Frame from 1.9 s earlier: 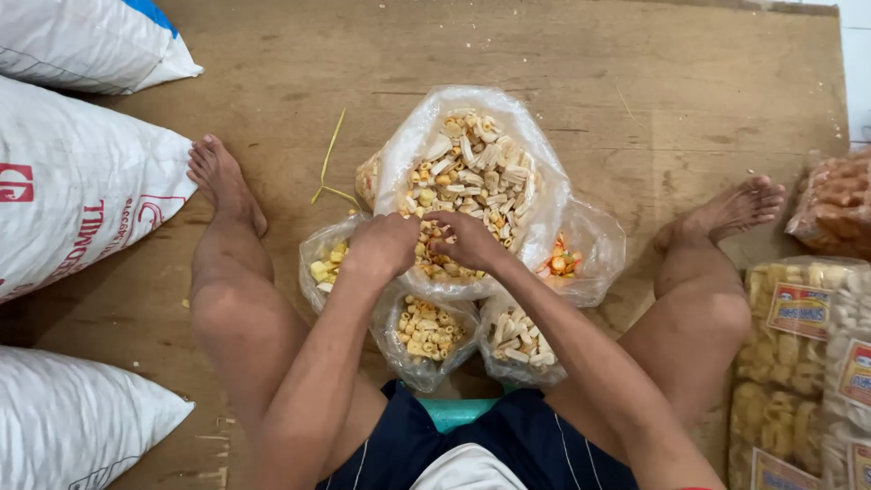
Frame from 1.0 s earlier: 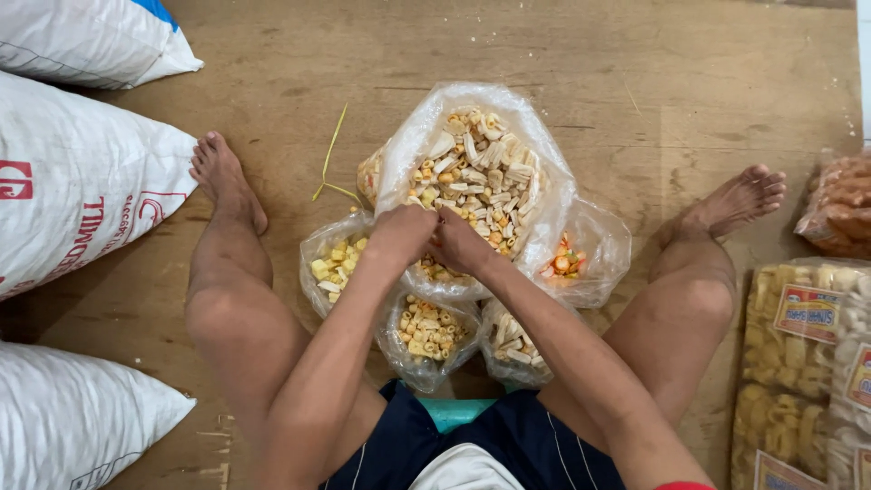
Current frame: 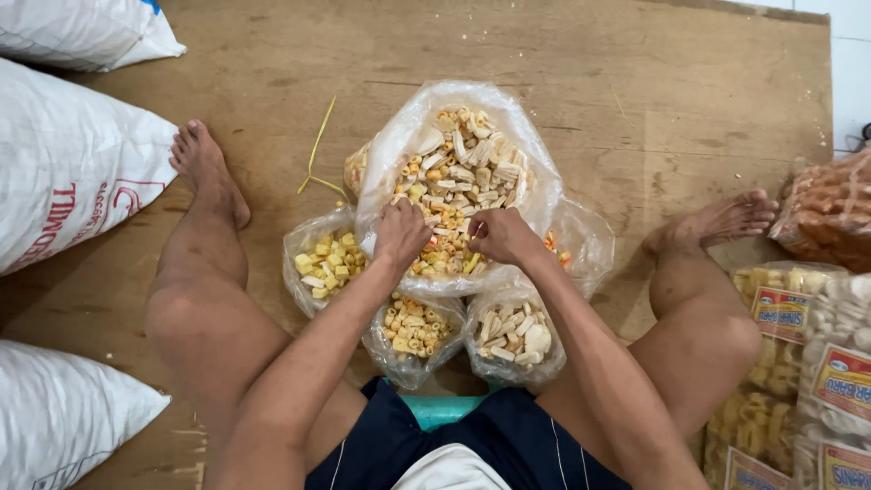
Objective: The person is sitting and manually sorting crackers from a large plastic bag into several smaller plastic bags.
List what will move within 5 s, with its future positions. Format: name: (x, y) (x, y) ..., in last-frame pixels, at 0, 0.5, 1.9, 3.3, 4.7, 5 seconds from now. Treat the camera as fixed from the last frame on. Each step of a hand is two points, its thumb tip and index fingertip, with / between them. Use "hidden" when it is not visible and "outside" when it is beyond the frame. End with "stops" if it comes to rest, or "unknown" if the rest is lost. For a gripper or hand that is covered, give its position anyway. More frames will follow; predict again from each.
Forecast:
small pale ring cracker: (474, 235) (456, 286) hidden hidden hidden hidden
left hand: (411, 229)/(404, 230) (411, 231)/(410, 236) (401, 278)/(402, 270) (414, 238)/(418, 242) (409, 247)/(415, 243) (413, 247)/(420, 246)
right hand: (465, 253)/(470, 242) (467, 302)/(458, 287) (484, 233)/(478, 225) (469, 232)/(465, 219) (448, 252)/(441, 243) (454, 253)/(449, 242)

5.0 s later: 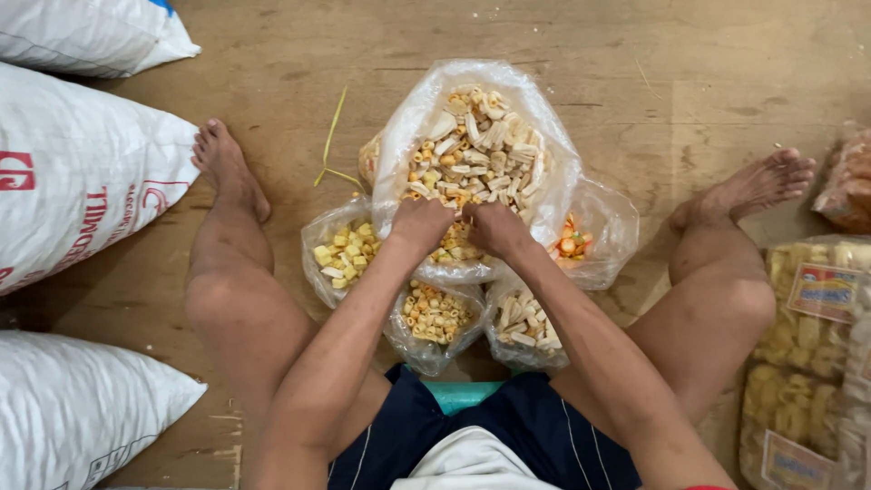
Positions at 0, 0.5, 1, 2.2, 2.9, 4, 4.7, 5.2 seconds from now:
left hand: (430, 231)/(437, 230) (423, 225)/(430, 231) (423, 222)/(428, 231) (327, 257)/(332, 259) (324, 263)/(329, 261) (405, 231)/(404, 230) (429, 227)/(433, 232) (432, 226)/(433, 232)
right hand: (472, 235)/(466, 225) (460, 300)/(451, 279) (497, 230)/(494, 212) (492, 225)/(489, 210) (499, 216)/(495, 203) (455, 308)/(456, 292) (504, 219)/(503, 207) (507, 224)/(502, 216)

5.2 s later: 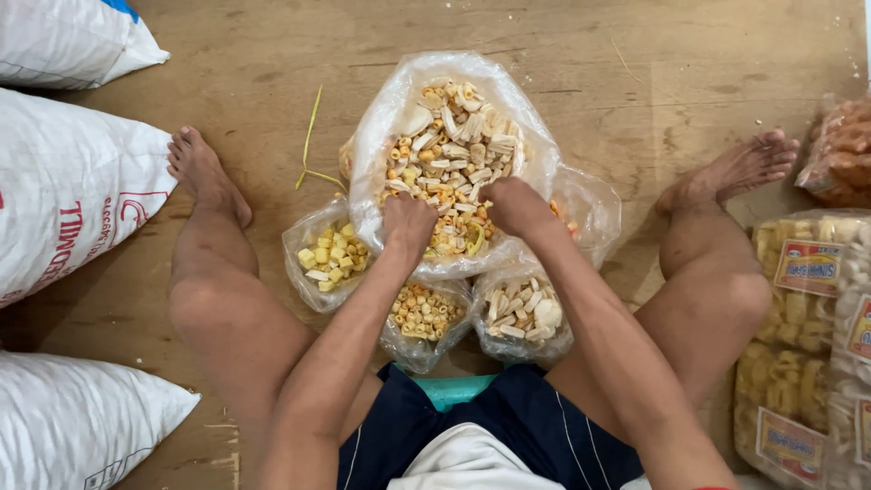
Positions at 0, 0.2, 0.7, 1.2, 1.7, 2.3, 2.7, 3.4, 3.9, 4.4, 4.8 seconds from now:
round yellow cracker: hidden hidden hidden hidden hidden (477, 205) (486, 202) (477, 195) (478, 264) (454, 328) hidden
left hand: (415, 223)/(417, 229) (421, 218)/(425, 225) (406, 224)/(416, 218) (404, 224)/(414, 221) (414, 227)/(423, 224) (415, 218)/(424, 209) (418, 227)/(419, 211) (444, 226)/(459, 185) (467, 282)/(471, 257) (434, 347)/(442, 315) (432, 335)/(437, 303)
right hand: (490, 216)/(485, 209) (488, 219)/(488, 215) (491, 223)/(493, 224) (491, 223)/(494, 225) (491, 229)/(494, 229) (468, 235)/(459, 207) (471, 233)/(463, 198) (452, 215)/(454, 184) (456, 285)/(452, 275) (436, 344)/(441, 338) (434, 336)/(434, 308)

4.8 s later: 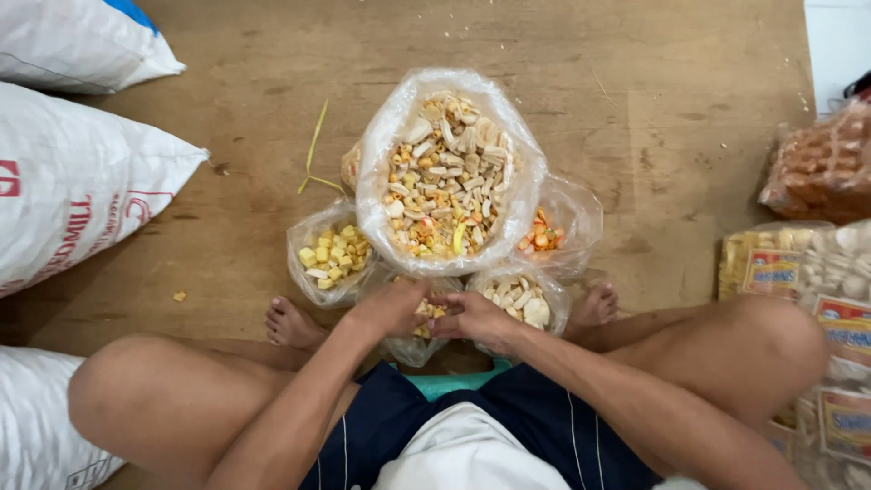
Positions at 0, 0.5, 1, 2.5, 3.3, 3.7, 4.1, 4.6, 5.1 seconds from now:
left hand: (423, 325)/(429, 297) (413, 299)/(412, 281) (392, 245)/(387, 224) (329, 234)/(326, 212) (369, 267)/(357, 226) (356, 252)/(353, 225) (375, 259)/(377, 238) (382, 241)/(385, 220) (405, 226)/(407, 206)
right hand: (425, 325)/(425, 302) (451, 227)/(446, 211) (446, 227)/(443, 216) (504, 187)/(498, 188) (459, 229)/(441, 219) (470, 235)/(462, 232) (499, 238)/(513, 243) (525, 292)/(525, 293) (478, 224)/(469, 216)

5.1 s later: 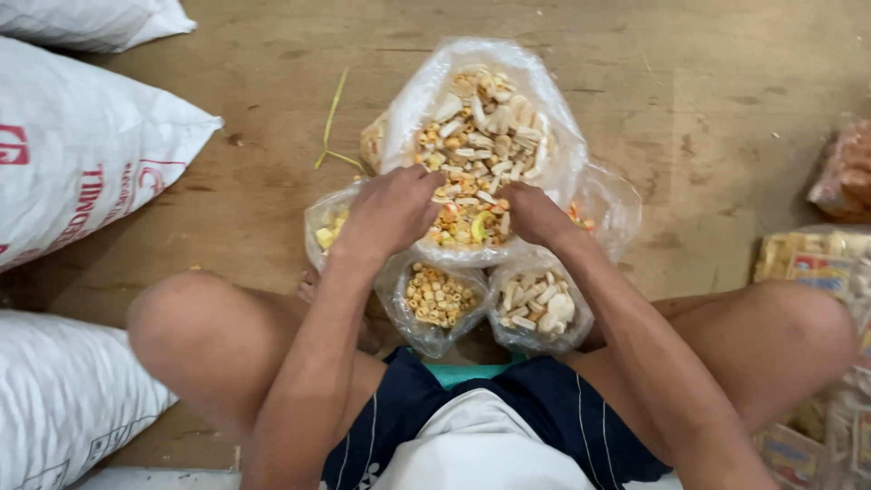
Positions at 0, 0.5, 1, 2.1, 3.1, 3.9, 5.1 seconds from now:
left hand: (434, 213)/(436, 192) (426, 196)/(424, 177) (453, 203)/(457, 176) (440, 202)/(430, 196) (469, 219)/(467, 204) (442, 238)/(441, 223) (444, 219)/(442, 203)
right hand: (506, 210)/(497, 200) (502, 236)/(502, 209) (468, 179)/(471, 171) (495, 217)/(483, 201) (483, 220)/(498, 199) (549, 304)/(537, 285) (499, 197)/(484, 181)

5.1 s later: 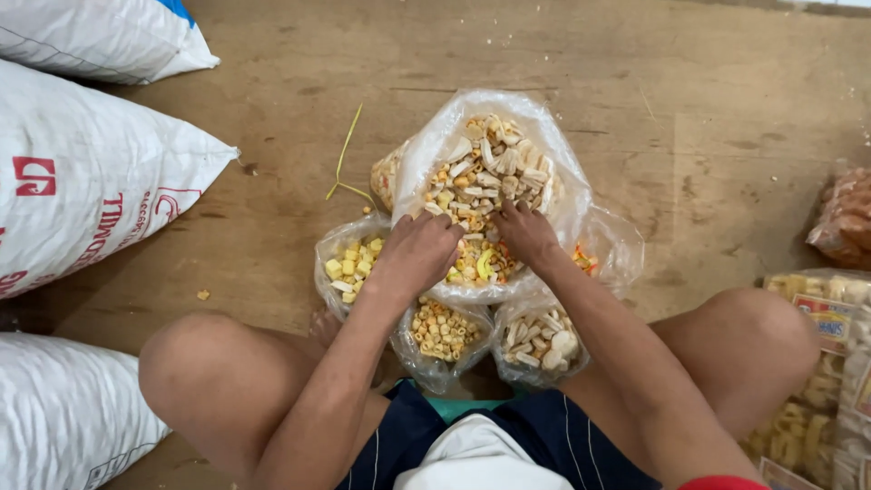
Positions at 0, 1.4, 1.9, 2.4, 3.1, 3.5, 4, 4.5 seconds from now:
long white stick cracker: hidden (525, 212) (561, 239) (581, 250) (575, 268) hidden hidden hidden
left hand: (454, 256)/(453, 240) (485, 248)/(472, 195) (557, 278)/(533, 230) (558, 269)/(541, 242) (557, 290)/(542, 249) (489, 227)/(470, 210) (477, 225)/(460, 208) (464, 226)/(447, 210)
right hand: (507, 234)/(493, 218) (530, 213)/(513, 208) (568, 242)/(548, 231) (577, 259)/(566, 238) (568, 281)/(562, 261) (557, 352)/(557, 344) (549, 311)/(541, 289) (519, 244)/(509, 225)

